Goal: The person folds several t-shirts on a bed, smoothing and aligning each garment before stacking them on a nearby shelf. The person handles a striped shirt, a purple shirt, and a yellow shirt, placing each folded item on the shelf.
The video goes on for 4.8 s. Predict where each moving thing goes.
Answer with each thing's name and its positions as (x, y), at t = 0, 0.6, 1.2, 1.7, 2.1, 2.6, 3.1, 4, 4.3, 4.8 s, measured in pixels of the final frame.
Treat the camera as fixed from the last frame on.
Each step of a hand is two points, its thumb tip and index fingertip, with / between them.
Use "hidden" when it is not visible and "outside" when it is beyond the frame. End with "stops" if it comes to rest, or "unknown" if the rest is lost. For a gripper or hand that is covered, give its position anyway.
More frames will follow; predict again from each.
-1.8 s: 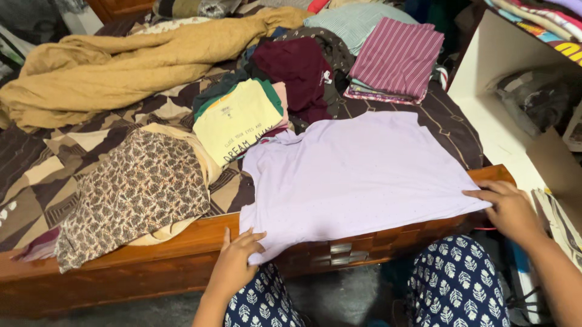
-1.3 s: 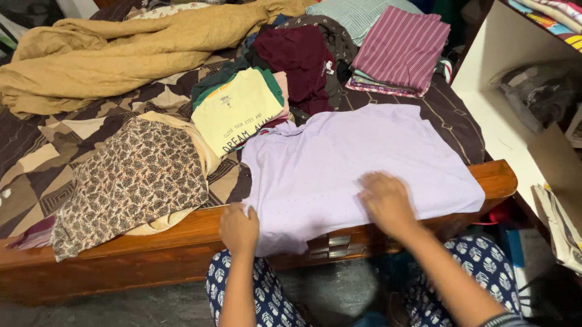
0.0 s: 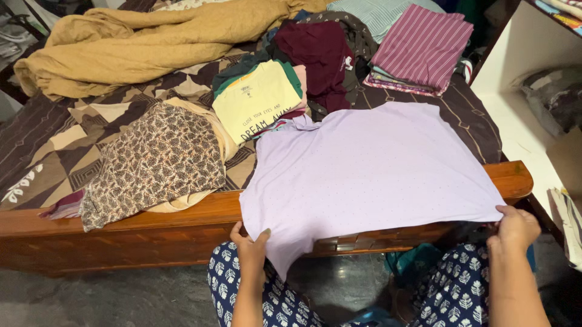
lavender t-shirt with fries print: (366, 173) (364, 159) (365, 156) (364, 158) (366, 160) (366, 160) (358, 157) (365, 159) (370, 157) (364, 156)
left hand: (268, 229)/(242, 223) (254, 200)/(259, 192) (267, 210)/(260, 191) (269, 216)/(267, 209) (263, 214)/(266, 214) (249, 206)/(243, 207) (274, 204)/(280, 202) (269, 160)/(258, 157) (271, 151)/(261, 150) (293, 131)/(284, 126)
right hand: (499, 205)/(508, 209) (491, 179)/(483, 174) (471, 180)/(475, 174) (439, 196)/(438, 176) (469, 190)/(466, 183) (450, 171)/(457, 159) (299, 194)/(286, 185) (305, 191)/(308, 173) (309, 189)/(311, 176) (310, 189)/(313, 177)

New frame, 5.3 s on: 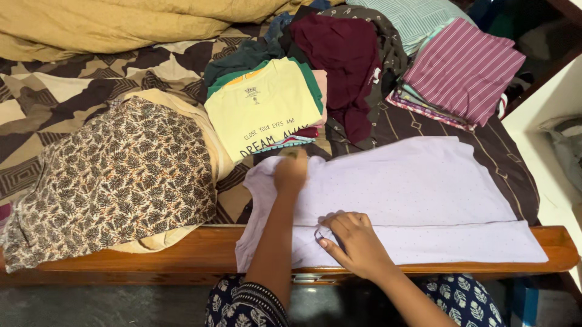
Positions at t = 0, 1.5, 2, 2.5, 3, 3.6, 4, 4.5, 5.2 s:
lavender t-shirt with fries print: (387, 205) (386, 218) (376, 217) stops
left hand: (304, 157)/(294, 156) (278, 174)/(283, 176) (260, 198)/(259, 187) (260, 207)/(252, 180) (265, 201)/(252, 177) (265, 197)/(237, 176) (312, 200)/(299, 183) (318, 216)/(300, 196) (319, 218)/(304, 196)
right hand: (321, 241)/(322, 222) (486, 179)/(480, 177) (478, 198)/(476, 197) (471, 195)/(472, 195) (475, 191)/(480, 194) (478, 198)/(480, 192) (480, 191)/(486, 193) (381, 190)/(388, 176) (469, 185)/(483, 173)

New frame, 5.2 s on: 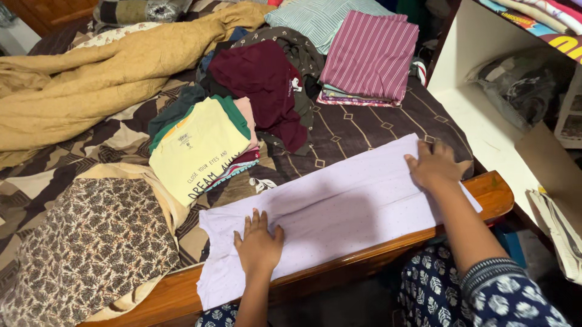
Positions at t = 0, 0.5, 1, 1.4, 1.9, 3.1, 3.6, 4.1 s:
lavender t-shirt with fries print: (329, 211) (324, 212) (293, 220) (290, 224) (287, 227) (296, 226) stops
left hand: (278, 227)/(262, 211) (275, 226)/(260, 211) (273, 225)/(258, 210) (273, 222)/(257, 208) (296, 214)/(290, 201) (335, 201)/(311, 189) (334, 202)/(322, 185) (322, 198)/(311, 184)
right hand: (407, 155)/(420, 139) (407, 158)/(425, 163) (324, 188)/(327, 185) (303, 235)/(301, 223) (338, 266)/(334, 246) (352, 241)/(351, 235) (341, 257)/(338, 245) (335, 264)/(334, 253)

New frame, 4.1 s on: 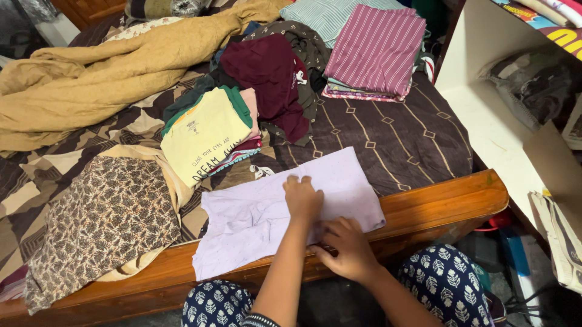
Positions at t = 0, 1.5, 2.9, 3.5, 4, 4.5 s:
lavender t-shirt with fries print: (287, 209) (251, 220) (231, 220) (240, 220) (233, 225) (300, 233)
left hand: (317, 188)/(307, 174) (217, 225)/(213, 211) (221, 265)/(217, 265) (277, 255)/(269, 228) (255, 243)/(259, 228) (307, 311)/(311, 285)
right hand: (317, 247)/(317, 237) (360, 212)/(357, 210) (262, 255)/(254, 248) (298, 245)/(294, 240) (281, 250)/(258, 261) (278, 222)/(268, 223)

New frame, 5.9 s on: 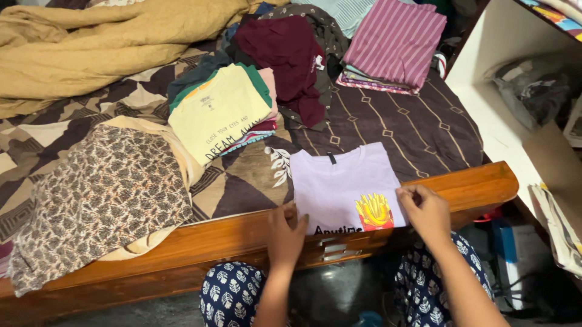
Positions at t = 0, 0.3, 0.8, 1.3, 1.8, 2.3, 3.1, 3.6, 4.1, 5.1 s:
lavender t-shirt with fries print: (346, 191) (342, 190) (342, 190) (344, 190) (342, 190) (345, 186) (344, 192) (349, 206) (363, 201) (441, 224)
left hand: (305, 217)/(291, 208) (297, 203)/(293, 207) (294, 203)/(291, 207) (302, 205)/(295, 209) (291, 205)/(289, 206) (337, 218)/(318, 193) (307, 196)/(292, 175) (310, 216)/(310, 189) (348, 185)/(329, 143) (498, 208)/(487, 155)
right hand: (401, 191)/(403, 190) (392, 190)/(397, 190) (395, 182)/(397, 181) (386, 183)/(393, 172) (394, 187)/(392, 180) (352, 206)/(357, 179) (371, 179)/(383, 159) (381, 193)/(381, 170) (382, 209)/(376, 190) (448, 200)/(422, 189)

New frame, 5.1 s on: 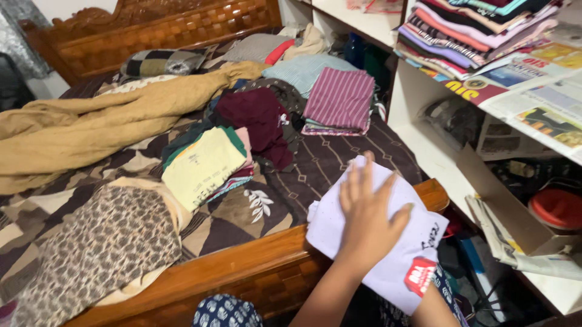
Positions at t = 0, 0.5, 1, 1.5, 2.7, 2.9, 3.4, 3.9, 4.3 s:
lavender t-shirt with fries print: (380, 232) (411, 227) (465, 196) outside outside outside outside stops
left hand: (406, 210)/(388, 173) (367, 194)/(366, 186) (404, 154)/(406, 144) (466, 34)/(457, 10) (461, 24)/outside (458, 34)/(447, 9) (458, 21)/(444, 30) outside (437, 6)/outside
right hand: (388, 215)/(370, 209) (419, 209)/(400, 202) (433, 178)/(415, 175) (497, 61)/(482, 62) (412, 3)/outside outside (453, 28)/outside (446, 42)/(452, 15) (448, 35)/(455, 11)

